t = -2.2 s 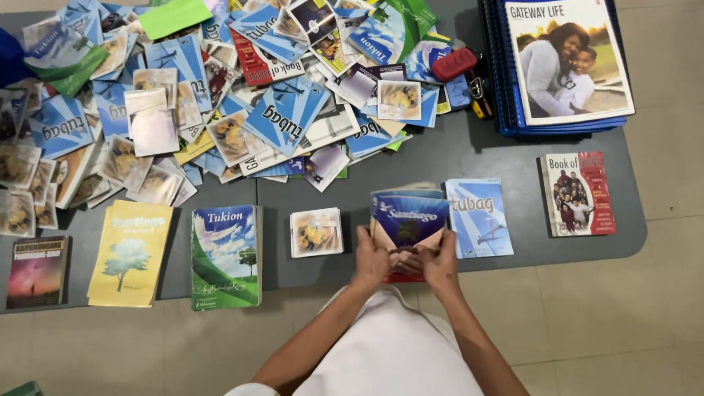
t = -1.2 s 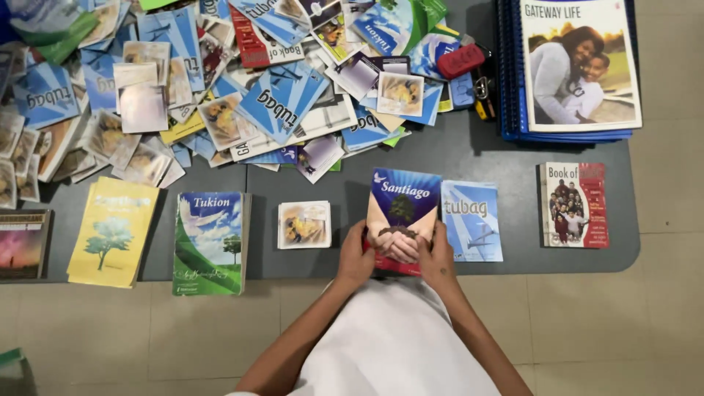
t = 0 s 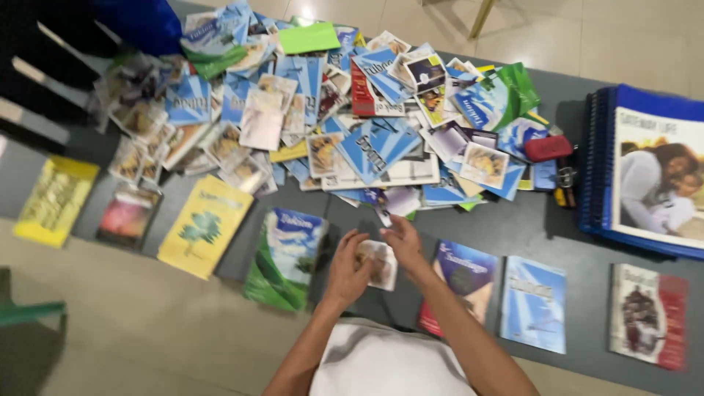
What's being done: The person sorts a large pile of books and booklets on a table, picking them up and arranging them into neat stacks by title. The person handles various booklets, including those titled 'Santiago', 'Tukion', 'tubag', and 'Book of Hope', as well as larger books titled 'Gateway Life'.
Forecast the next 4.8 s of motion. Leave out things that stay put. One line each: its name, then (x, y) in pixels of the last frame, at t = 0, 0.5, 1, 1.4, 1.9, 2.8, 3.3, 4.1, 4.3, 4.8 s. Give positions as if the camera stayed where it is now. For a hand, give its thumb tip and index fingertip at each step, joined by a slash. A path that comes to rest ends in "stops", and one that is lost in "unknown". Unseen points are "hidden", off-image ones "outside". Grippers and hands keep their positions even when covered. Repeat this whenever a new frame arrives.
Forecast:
stack of purple Santiago booklets: (459, 288) (459, 288) (459, 288) (459, 288) (459, 288) (478, 283) (460, 282) (464, 280) (463, 277) (435, 281)
purple Santiago booklet: (357, 197) (344, 196) (303, 167) (378, 188) (488, 290) (482, 279) (461, 283) (465, 280) (464, 276) (435, 281)
left hand: (369, 260)/(364, 238) (329, 213)/(324, 192) (310, 177)/(290, 153) (343, 202)/(325, 162) (462, 252)/(452, 225) (454, 279)/(449, 264) (432, 286)/(441, 264) (452, 302)/(441, 270) (448, 305)/(449, 277) (423, 275)/(432, 244)
right hand: (382, 233)/(389, 219) (351, 195)/(361, 198) (329, 188)/(324, 187) (379, 264)/(379, 257) (507, 296)/(515, 284) (495, 296)/(514, 285) (486, 305)/(486, 297) (481, 297)/(499, 280) (480, 298)/(494, 273) (430, 255)/(441, 232)

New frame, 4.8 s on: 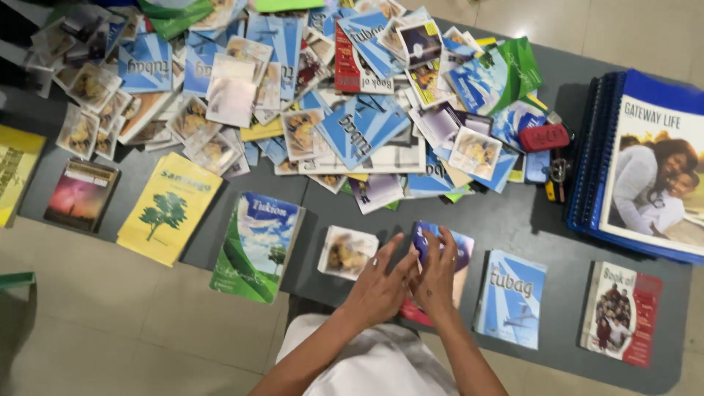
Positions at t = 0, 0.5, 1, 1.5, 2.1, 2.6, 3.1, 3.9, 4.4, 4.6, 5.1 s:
Gateway Life book with black-and-white cover: (380, 157) (380, 157) (380, 157) (340, 162) (351, 137) (365, 127) (389, 67) (428, 246) (495, 305) (478, 272) (483, 256)
blue tubag booklet: (359, 130) (359, 130) (359, 130) (359, 130) (359, 153) (355, 156) (350, 184) stops
left hand: (404, 282)/(415, 253) (294, 182)/(289, 147) (294, 183)/(287, 150) (292, 184)/(290, 154) (295, 186)/(290, 153) (295, 185)/(293, 155) (301, 193)/(293, 147) (362, 246)/(385, 213) (460, 317)/(439, 252) (474, 337)/(484, 295) (441, 285)/(454, 288)
right hand: (414, 258)/(428, 234) (313, 171)/(321, 137) (317, 121)/(326, 100) (321, 125)/(330, 78) (336, 130)/(340, 77) (323, 111)/(335, 81) (351, 87)/(355, 68) (488, 317)/(497, 293) (522, 391)/(522, 350) outside/(507, 352) outside/(639, 383)

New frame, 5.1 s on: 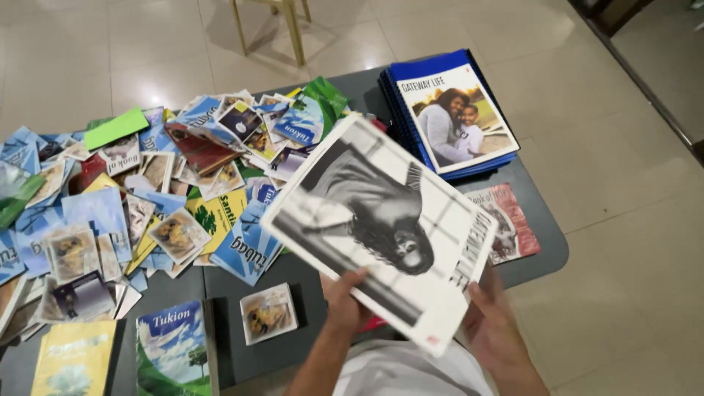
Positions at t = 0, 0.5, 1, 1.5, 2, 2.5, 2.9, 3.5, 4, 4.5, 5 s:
Gateway Life book with black-and-white cover: (380, 231) (504, 219) (516, 193) (523, 131) (475, 126) (478, 130) (516, 96) (517, 106) (495, 91) (468, 124) (470, 129)
Gateway Life book with colour mother-and-child cover: (455, 118) (455, 118) (455, 118) (455, 118) (455, 118) (455, 118) (502, 54) (497, 87) hidden hidden hidden
left hand: (361, 271)/(373, 267) (412, 231)/(435, 194) (483, 223)/(473, 217) (485, 181)/(469, 166) (465, 171)/(430, 162) (445, 162)/(432, 164) (465, 127)/(453, 118) (463, 115)/(455, 114) (448, 92)/(432, 101) (455, 127)/(417, 118) (452, 140)/(430, 121)
right hand: (466, 283)/(496, 243) (568, 204)/(557, 172) (549, 220)/(538, 217) (543, 144)/(541, 123) (490, 140)/(508, 121) (505, 137)/(513, 127) (538, 106)/(549, 92) (535, 113)/(549, 93) (523, 92)/(532, 89) (485, 119)/(499, 113) (485, 119)/(505, 102)

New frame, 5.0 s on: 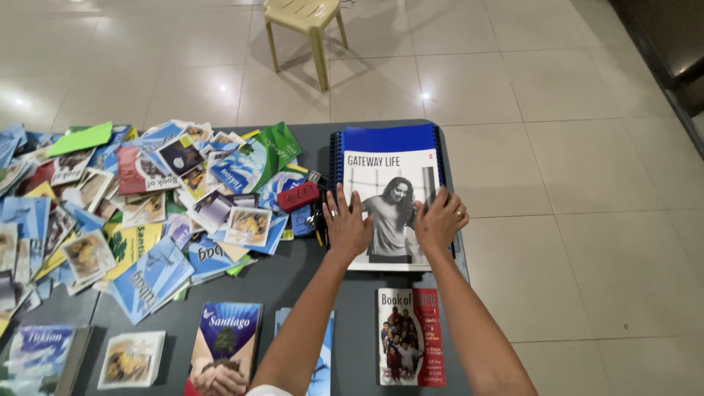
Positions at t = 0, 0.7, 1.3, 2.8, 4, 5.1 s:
Gateway Life book with black-and-white cover: (391, 211) (397, 193) stops
left hand: (371, 218)/(353, 192) (289, 390)/(281, 371) outside outside outside outside
right hand: (418, 201)/(443, 186) (277, 359)/(274, 356) outside outside outside outside

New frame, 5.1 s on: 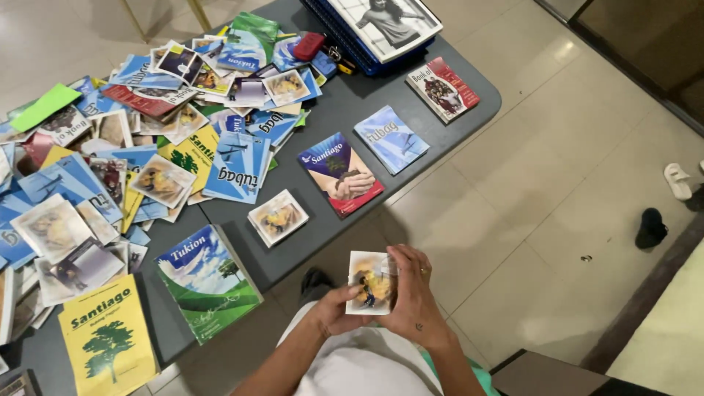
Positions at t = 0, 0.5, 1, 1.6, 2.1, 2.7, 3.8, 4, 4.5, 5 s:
small card packet with yellow picture: (372, 283) (395, 229) (369, 174) (391, 152) (360, 181) (258, 225) (266, 235) stops
small card packet with yellow picture: (163, 180) (163, 180) (163, 180) (163, 180) (163, 180) (163, 180) (163, 180) (163, 180) (158, 202) (210, 206)
left hand: (354, 289)/(388, 278) (403, 241)/(415, 226) (381, 187)/(389, 172) (381, 161)/(389, 159) (358, 190)/(361, 178) (255, 251)/(243, 253) (217, 225)/(186, 219) (178, 218)/(150, 211) (171, 222)/(139, 211) (200, 215)/(202, 209)
right hand: (368, 303)/(389, 249) (384, 262)/(394, 199) (370, 195)/(361, 149) (400, 154)/(383, 119) (382, 192)/(347, 161) (276, 239)/(249, 211) (226, 230)/(186, 208) (182, 216)/(166, 193) (173, 193)/(176, 184) (207, 211)/(197, 174)

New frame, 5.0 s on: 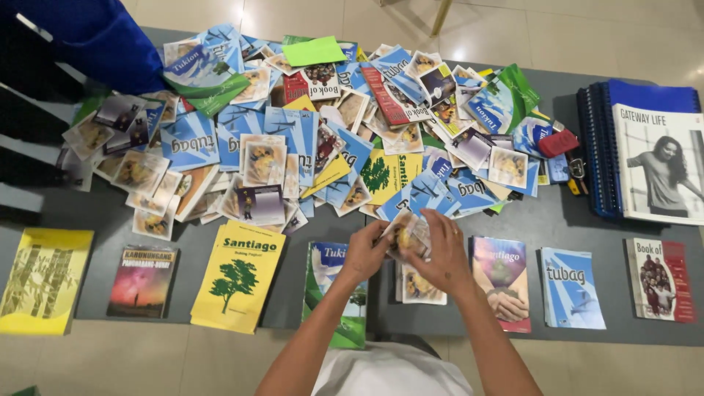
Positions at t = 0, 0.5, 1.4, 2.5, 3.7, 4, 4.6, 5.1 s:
small card packet with yellow picture: (407, 236) (445, 287) (433, 287) (433, 274) (433, 274) (433, 274) hidden hidden
small card packet with purple back and yellow picture: (261, 205) (261, 205) (261, 205) (261, 205) (281, 207) (351, 224) (424, 280) (412, 277)
left hand: (391, 236)/(393, 228) (423, 295)/(418, 286) (423, 297)/(413, 283) (359, 288)/(346, 271) (296, 233)/(268, 210) (342, 238)/(336, 219) (410, 293)/(402, 271) (410, 294)/(396, 268)
right hand: (409, 246)/(425, 209) (452, 313)/(457, 273) (441, 312)/(442, 271) (374, 297)/(353, 261) (301, 232)/(290, 213) (357, 255)/(347, 226) (435, 307)/(436, 265) (426, 301)/(426, 266)

